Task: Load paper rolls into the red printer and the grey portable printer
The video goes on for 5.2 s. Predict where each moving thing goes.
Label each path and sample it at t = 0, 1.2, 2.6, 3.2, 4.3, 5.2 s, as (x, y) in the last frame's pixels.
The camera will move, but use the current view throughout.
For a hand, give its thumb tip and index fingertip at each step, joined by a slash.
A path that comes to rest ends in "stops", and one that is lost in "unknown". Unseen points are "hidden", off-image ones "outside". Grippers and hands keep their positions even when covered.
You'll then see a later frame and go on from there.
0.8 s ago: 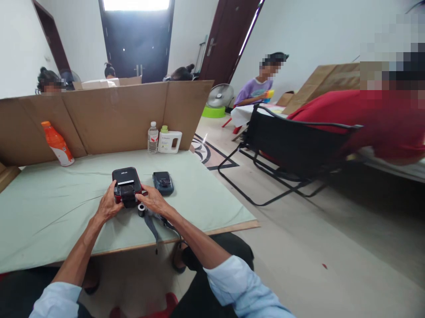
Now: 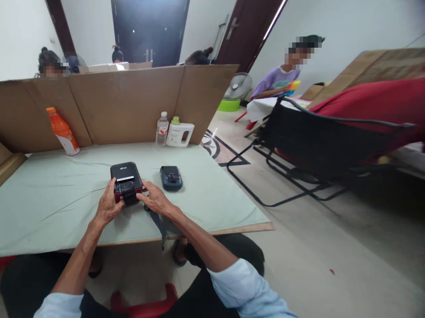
red and black printer: (127, 182) (89, 185) stops
grey portable printer: (171, 178) (171, 178) (140, 178) stops
left hand: (123, 199)/(116, 178) (80, 198)/(73, 181) (136, 192)/(136, 179) (128, 185)/(131, 178) (130, 181)/(131, 169) (130, 181)/(133, 170)
right hand: (137, 195)/(135, 186) (110, 198)/(106, 187) (147, 179)/(148, 185) (147, 192)/(144, 182) stops

